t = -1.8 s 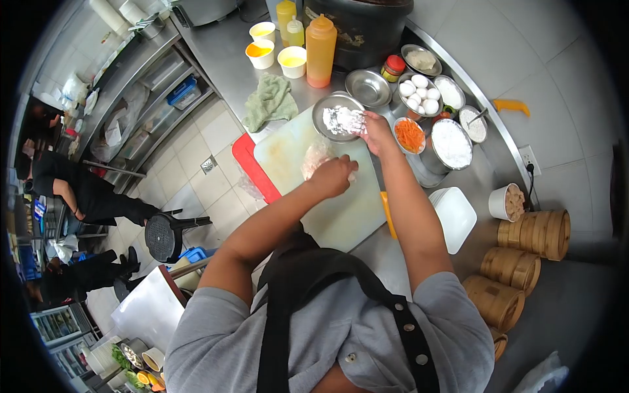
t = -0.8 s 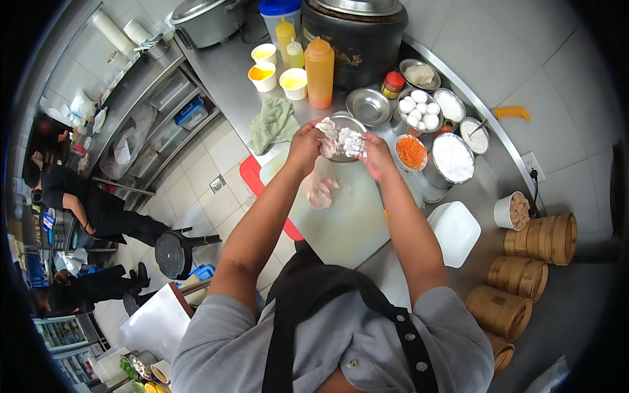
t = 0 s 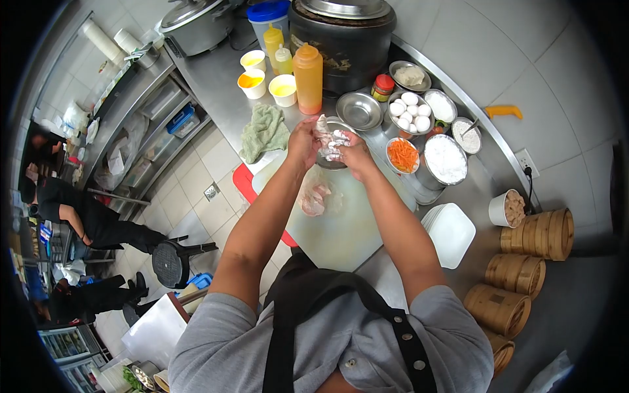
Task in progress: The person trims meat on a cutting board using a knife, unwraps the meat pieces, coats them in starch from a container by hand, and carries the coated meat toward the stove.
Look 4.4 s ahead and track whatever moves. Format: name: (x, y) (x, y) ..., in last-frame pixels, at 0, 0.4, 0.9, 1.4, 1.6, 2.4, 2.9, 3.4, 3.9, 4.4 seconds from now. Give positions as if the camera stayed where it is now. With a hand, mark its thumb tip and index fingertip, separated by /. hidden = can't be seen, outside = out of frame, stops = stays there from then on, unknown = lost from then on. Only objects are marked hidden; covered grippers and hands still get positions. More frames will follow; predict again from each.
small raw meat piece: (323, 134) (332, 145) (360, 133) (448, 148) (444, 152) hidden hidden hidden hidden hidden
left hand: (312, 123)/(318, 119) (326, 138)/(328, 130) (296, 146)/(297, 131) (228, 193)/(228, 189) (225, 201)/(224, 198) (219, 213)/(219, 208) (221, 213)/(221, 209) (223, 215)/(223, 211) stops
right hand: (334, 145)/(336, 133) (342, 134)/(333, 132) (379, 129)/(364, 124) (446, 154)/(449, 144) (441, 159)/(442, 151) (443, 161)/(442, 148) (442, 161)/(442, 141) (445, 163)/(446, 142) (447, 160)/(445, 146) (441, 164)/(444, 150)

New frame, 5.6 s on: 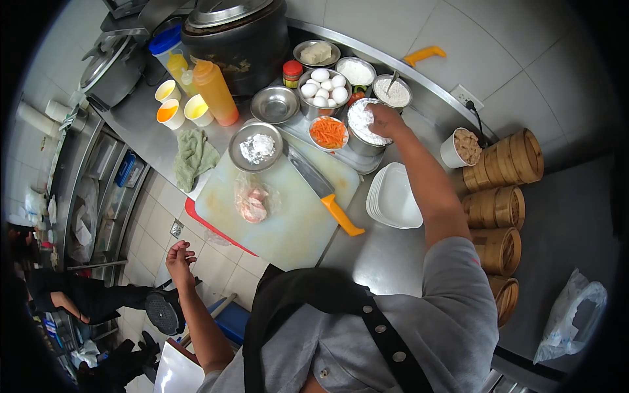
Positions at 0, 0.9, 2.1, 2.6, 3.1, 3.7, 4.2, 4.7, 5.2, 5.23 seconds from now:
clear plastic bag: (255, 197) (255, 197) (256, 197) (250, 193) (256, 200) (251, 203) (242, 203) (242, 199) (245, 202) (246, 202)
small raw meat piece: hidden hidden (241, 152) (253, 142) hidden hidden hidden hidden hidden hidden
left hand: (181, 244)/(183, 243) (184, 247)/(186, 245) (247, 204)/(228, 198) (262, 205)/(230, 195) (260, 199)/(242, 198) (246, 202)/(245, 199) (242, 218)/(246, 205) (233, 215)/(238, 197) stops
right hand: (372, 126)/(368, 110) (373, 120)/(369, 107) (248, 153)/(243, 144) (256, 147)/(250, 134) (279, 180)/(273, 177) (275, 199)/(273, 189) (260, 190)/(252, 179) (259, 195)/(254, 179) (260, 209)/(253, 184) (261, 208)/(254, 184)

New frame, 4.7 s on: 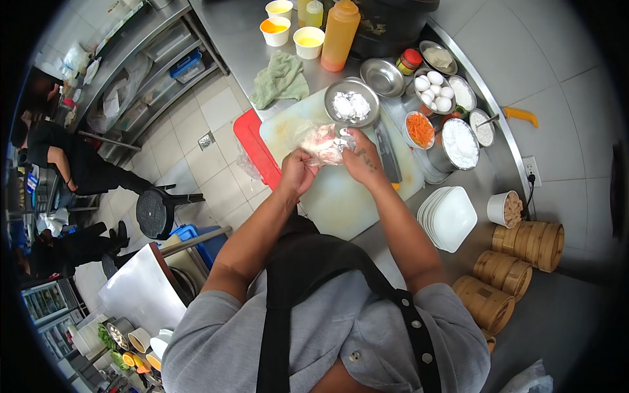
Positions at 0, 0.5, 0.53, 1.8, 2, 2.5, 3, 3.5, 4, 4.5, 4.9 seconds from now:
clear plastic bag: (322, 143) (324, 148) (324, 149) (352, 165) (348, 165) (344, 167) stops
raw meat piece: hidden hidden hidden hidden hidden hidden hidden hidden (319, 143) (299, 138) (331, 153)
raw meat piece: hidden hidden hidden hidden hidden hidden hidden hidden hidden (308, 150) (322, 163)
clump of raw meat: (323, 144) (330, 148) (331, 149) (360, 148) (345, 154) (343, 159) (344, 162) (344, 161) (346, 158) (355, 159) hidden
left hand: (309, 154)/(320, 139) (310, 157)/(318, 145) (310, 157)/(319, 144) (319, 159)/(310, 152) (323, 145)/(317, 141) (335, 153)/(336, 150) (331, 147)/(330, 143) (323, 140)/(336, 142) (306, 139)/(321, 136) (292, 136)/(303, 133) (325, 154)/(325, 146)
right hand: (347, 148)/(348, 131) (340, 162)/(344, 136) (340, 161)/(344, 137) (376, 159)/(366, 139) (354, 169)/(351, 146) (353, 162)/(351, 146) (356, 163)/(349, 152) (362, 165)/(354, 151) (354, 165)/(355, 150) (359, 166)/(364, 151) (351, 175)/(356, 152)

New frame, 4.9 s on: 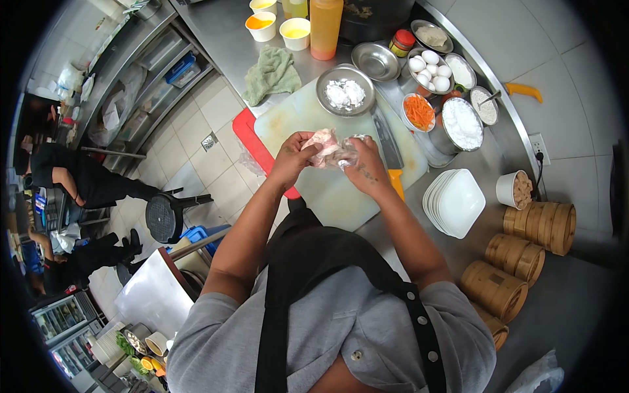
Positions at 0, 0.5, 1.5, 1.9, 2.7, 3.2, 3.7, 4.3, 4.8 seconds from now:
raw meat piece: (325, 143) (343, 149) (440, 118) (458, 113) hidden hidden (464, 114) (462, 128) (470, 113)
raw meat piece: (316, 155) (326, 161) (278, 161) (260, 166) stops
left hand: (318, 145)/(319, 137) (331, 139)/(333, 143) (273, 149)/(284, 142) (253, 153)/(264, 147) stops
right hand: (348, 165)/(351, 140) (350, 160)/(341, 135) (445, 115)/(438, 104) (458, 121)/(462, 112) (454, 122)/(451, 112) (454, 129)/(459, 111) (465, 124)/(463, 108) (468, 137)/(462, 126) (476, 120)/(472, 106)

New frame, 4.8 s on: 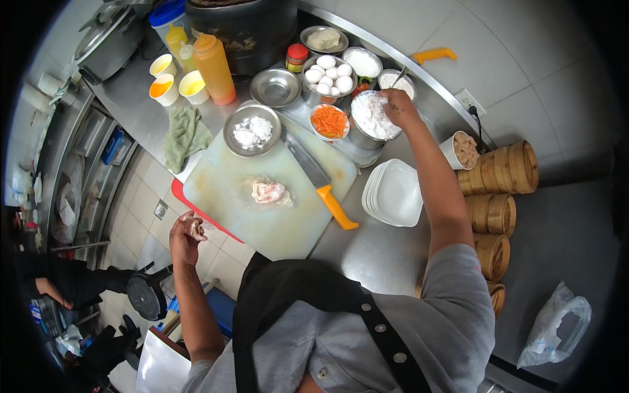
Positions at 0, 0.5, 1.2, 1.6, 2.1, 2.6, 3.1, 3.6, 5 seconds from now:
raw meat piece: (380, 102) (374, 109) (369, 114) (372, 113) (370, 113) (370, 114) (371, 115) (372, 116) (390, 107)
right hand: (388, 106)/(380, 94) (377, 120)/(375, 100) (374, 122)/(368, 105) (376, 121)/(373, 105) (374, 124)/(369, 103) (379, 124)/(369, 105) (373, 121)/(362, 113) (378, 125)/(371, 105) (396, 104)/(391, 97)

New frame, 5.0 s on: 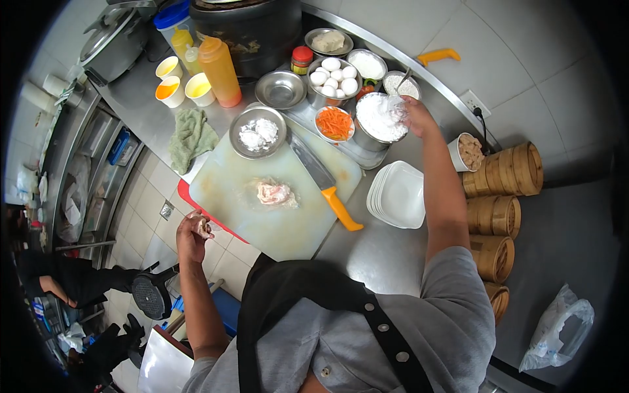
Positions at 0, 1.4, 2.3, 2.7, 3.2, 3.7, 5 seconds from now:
raw meat piece: (395, 109) (273, 121) (266, 131) (266, 131) (266, 131) (266, 131) hidden
raw meat piece: (202, 227) (220, 187) (339, 129) (379, 113) (379, 113) (377, 115) hidden
left hand: (193, 217)/(200, 210) (207, 185)/(215, 172) (385, 116)/(385, 111) (352, 130)/(350, 119) (201, 197)/(201, 192) (186, 235)/(186, 231) (189, 248)/(189, 242)
right hand: (401, 106)/(396, 98) (277, 112)/(267, 108) (410, 111)/(405, 102) (414, 114)/(410, 108) (395, 116)/(393, 110) (382, 125)/(376, 107) (386, 120)/(382, 101)

